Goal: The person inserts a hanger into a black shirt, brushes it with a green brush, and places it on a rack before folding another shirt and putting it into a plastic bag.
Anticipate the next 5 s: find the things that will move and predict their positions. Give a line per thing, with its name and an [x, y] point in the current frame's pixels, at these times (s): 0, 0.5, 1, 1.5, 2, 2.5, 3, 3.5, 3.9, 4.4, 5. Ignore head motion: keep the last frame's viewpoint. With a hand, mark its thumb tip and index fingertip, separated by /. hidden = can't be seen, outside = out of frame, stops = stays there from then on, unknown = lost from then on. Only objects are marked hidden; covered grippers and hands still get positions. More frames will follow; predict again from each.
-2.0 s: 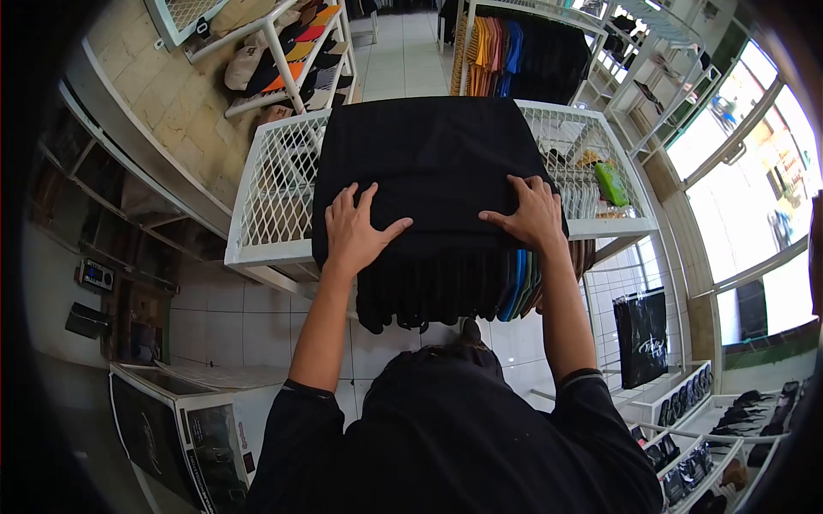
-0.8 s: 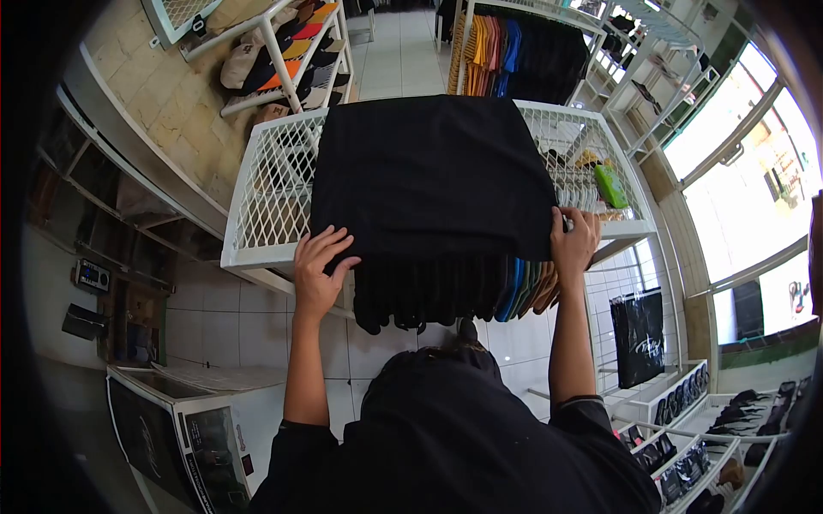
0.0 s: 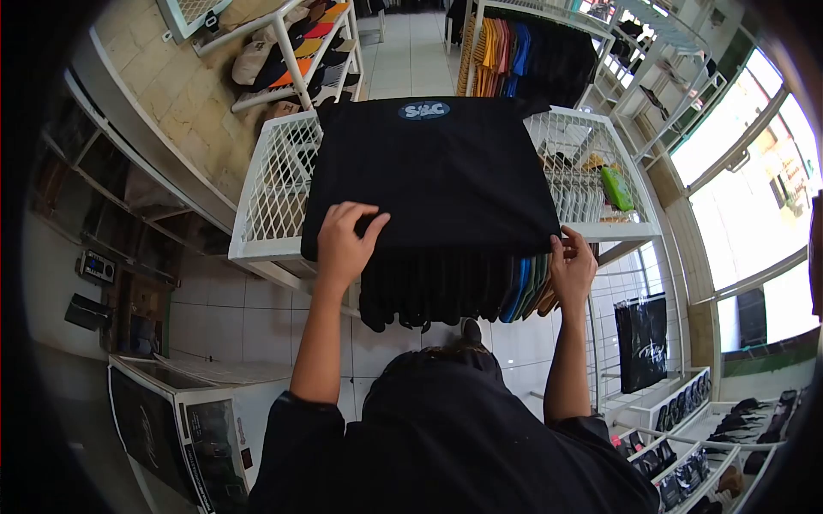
black t-shirt with oval logo: [431, 177] [428, 188] [429, 190] [429, 187] [428, 190] [430, 217] [430, 195] [430, 196] [429, 200] [426, 212] [425, 206]
left hand: [385, 217]/[374, 212] [391, 206]/[379, 186] [391, 185]/[374, 183] [387, 189]/[373, 172] [347, 245]/[346, 237] [355, 297]/[352, 294] [395, 225]/[371, 204] [383, 232]/[358, 205] [363, 250]/[360, 242] [380, 217]/[374, 209] [384, 203]/[368, 183]
right hand: [553, 238]/[563, 227] [547, 221]/[553, 215] [486, 193]/[500, 201] [484, 194]/[496, 174] [519, 242]/[518, 227] [521, 275]/[524, 271] [481, 217]/[501, 200] [487, 235]/[503, 201] [512, 244]/[512, 228] [493, 206]/[501, 206] [493, 194]/[512, 182]

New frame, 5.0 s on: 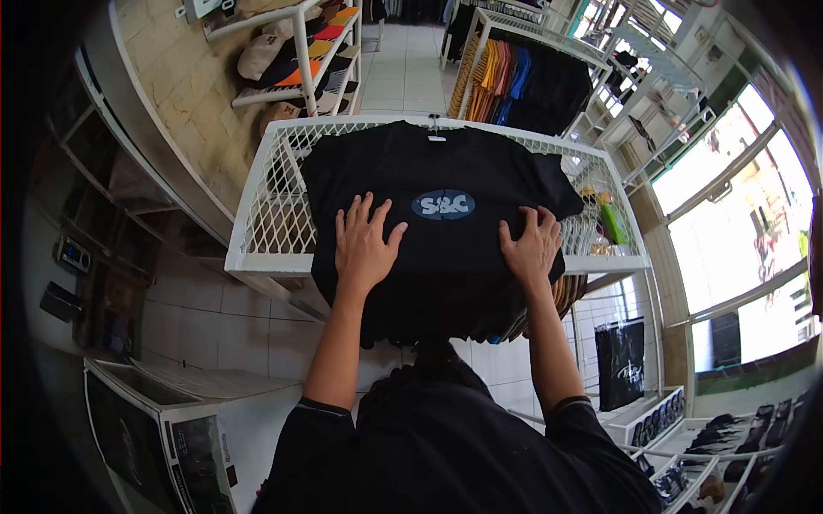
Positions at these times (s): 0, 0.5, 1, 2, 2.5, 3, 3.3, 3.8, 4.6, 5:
black t-shirt with oval logo: [440, 231] [434, 216] [436, 198] [436, 201] [438, 198] [437, 204] [437, 200] [436, 204] [497, 254] [574, 335]
white hanger with red label: [435, 127] [435, 127] [440, 116] [432, 91] [429, 92] [428, 94] [428, 93] [433, 89] [628, 122] [734, 277]
left hand: [400, 225]/[383, 203] [403, 229]/[385, 204] [398, 203]/[379, 183] [412, 121]/[407, 104] [412, 121]/[407, 104] [412, 122]/[406, 106] [412, 122]/[407, 106] [416, 117]/[410, 101] [497, 133]/[509, 75] [600, 234]/[611, 183]
right hand: [506, 225]/[524, 214] [461, 134]/[462, 130] [431, 92]/[429, 95] [431, 130]/[438, 128] [432, 131]/[430, 119] [431, 135]/[440, 134] [431, 128]/[435, 138] [443, 126]/[445, 124] [590, 185]/[627, 154] [647, 272]/[669, 262]

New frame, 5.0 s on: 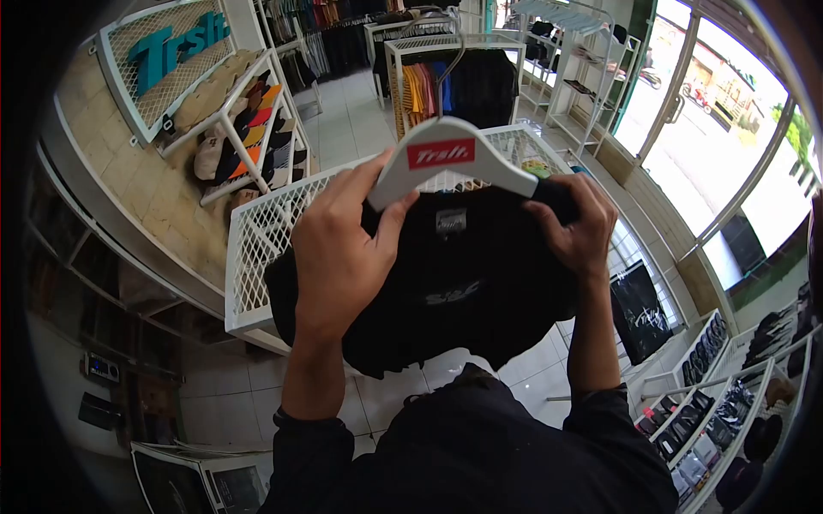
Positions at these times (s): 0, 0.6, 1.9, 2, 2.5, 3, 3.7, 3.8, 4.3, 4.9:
black t-shirt with oval logo: [447, 283] [526, 301] [605, 278] [605, 274] [605, 272] [597, 280] [597, 282] [595, 278] [597, 279] [603, 292]
white hanger with red label: [442, 152] [484, 260] [580, 233] [575, 230] [576, 231] [571, 241] [566, 248] [564, 248] [566, 255] [578, 263]
green brush: [538, 167] [545, 179] [641, 245] [656, 248] [659, 241] [649, 244] [632, 240] [647, 240] [646, 244] [631, 261]
left hand: [406, 193]/[391, 153] [492, 273]/[482, 256] [590, 230]/[578, 239] [584, 226]/[572, 236] [585, 227]/[573, 238] [581, 238]/[570, 245] [576, 244]/[566, 250] [574, 244]/[563, 250] [576, 251]/[563, 257] [588, 262]/[575, 267]
right hand: [521, 204]/[549, 185] [542, 183]/[547, 167] [633, 245]/[652, 234] [646, 244]/[666, 235] [649, 242]/[670, 232] [635, 249]/[659, 229] [626, 240]/[643, 229] [638, 242]/[659, 228] [636, 247]/[656, 232] [620, 271]/[645, 248]

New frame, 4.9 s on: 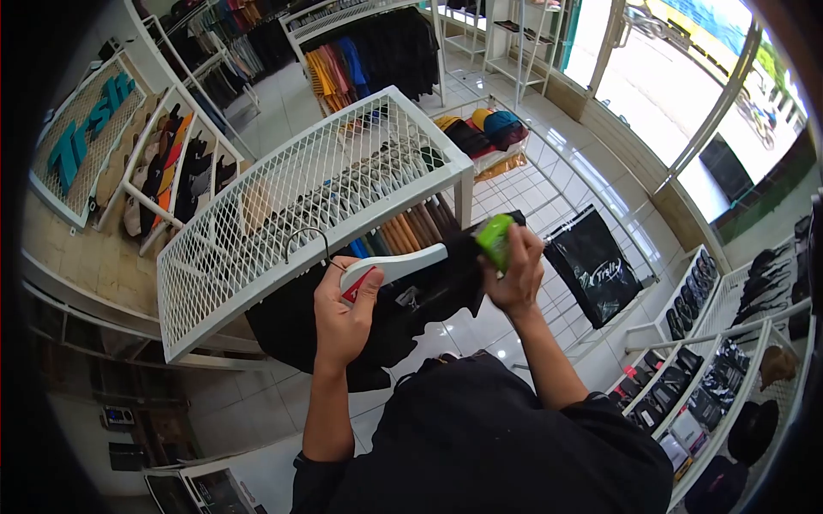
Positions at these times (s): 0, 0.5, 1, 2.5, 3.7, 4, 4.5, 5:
black t-shirt with oval logo: [418, 302] [414, 327] [387, 388] [370, 414] [412, 439] [400, 431] [383, 406] [378, 421]
white hanger with red label: [369, 272] [374, 309] [353, 391] [357, 428] [429, 377] [395, 350] [344, 371] [337, 372]
green brush: [495, 240] [484, 280] [484, 353] [558, 406] [460, 438] [445, 414] [533, 379] [531, 379]
left hand: [380, 270]/[372, 276] [392, 314]/[389, 295] [355, 390]/[363, 378] [347, 421]/[361, 428] [425, 396]/[412, 349] [408, 363]/[410, 344] [346, 373]/[360, 380] [336, 372]/[351, 382]
right hand: [482, 255]/[512, 219] [475, 294]/[512, 256] [469, 362]/[504, 348] [549, 406]/[577, 395] [426, 458]/[453, 422] [422, 426]/[454, 397] [502, 380]/[547, 376] [502, 376]/[543, 380]

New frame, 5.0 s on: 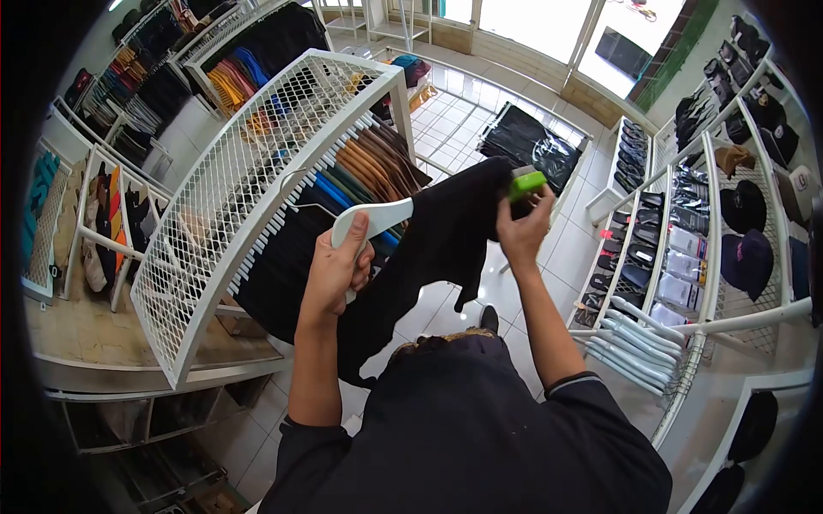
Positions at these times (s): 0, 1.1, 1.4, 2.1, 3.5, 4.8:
black t-shirt with oval logo: [418, 257] [421, 248] [412, 264] [416, 262] [420, 243] [396, 244]
white hanger with red label: [360, 220] [356, 218] [369, 222] [362, 232] [403, 270] [384, 275]
green brush: [525, 185] [522, 181] [474, 208] [526, 190] [541, 177] [490, 179]
left hand: [361, 210]/[375, 234] [362, 208]/[375, 231] [378, 213]/[388, 230] [374, 228]/[381, 240] [394, 279]/[413, 243] [377, 279]/[394, 249]
right hand: [500, 196]/[534, 181] [498, 193]/[539, 169] [459, 235]/[501, 186] [511, 197]/[547, 172] [538, 181]/[555, 164] [484, 197]/[498, 163]

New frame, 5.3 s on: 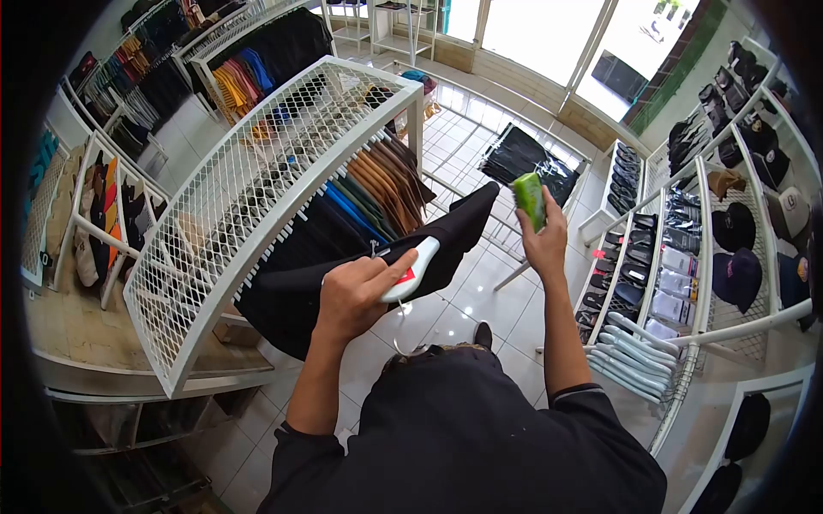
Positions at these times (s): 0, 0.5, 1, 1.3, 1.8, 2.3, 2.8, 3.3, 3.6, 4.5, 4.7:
black t-shirt with oval logo: [424, 244] [419, 255] [409, 222] [399, 221] [357, 329] [348, 437] [306, 405] [275, 382] [256, 371] [269, 348] [278, 343]
white hanger with red label: [406, 275] [365, 235] [353, 210] [355, 222] [323, 365] [275, 439] [261, 379] [240, 356] [217, 331] hidden hidden
green brush: [529, 202] [525, 199] [501, 152] [394, 104] [339, 100] [347, 100] stops
left hand: [395, 283]/[412, 250] [373, 227]/[380, 249] [365, 200]/[370, 226] [370, 209]/[370, 226] [337, 349]/[328, 357] [278, 425]/[278, 429] [270, 378]/[256, 370] [254, 364]/[240, 358] [250, 370]/[244, 363] [259, 325]/[257, 323] [266, 317]/[260, 312]
right hand: [518, 211]/[544, 183] [506, 204]/[537, 194] [488, 155]/[509, 134] [395, 109]/[401, 83] [331, 105]/[336, 79] [339, 318]/[322, 311] [327, 412]/[314, 398] [281, 391]/[278, 381] [264, 376]/[255, 363] [266, 334]/[252, 312] [278, 336]/[260, 314]

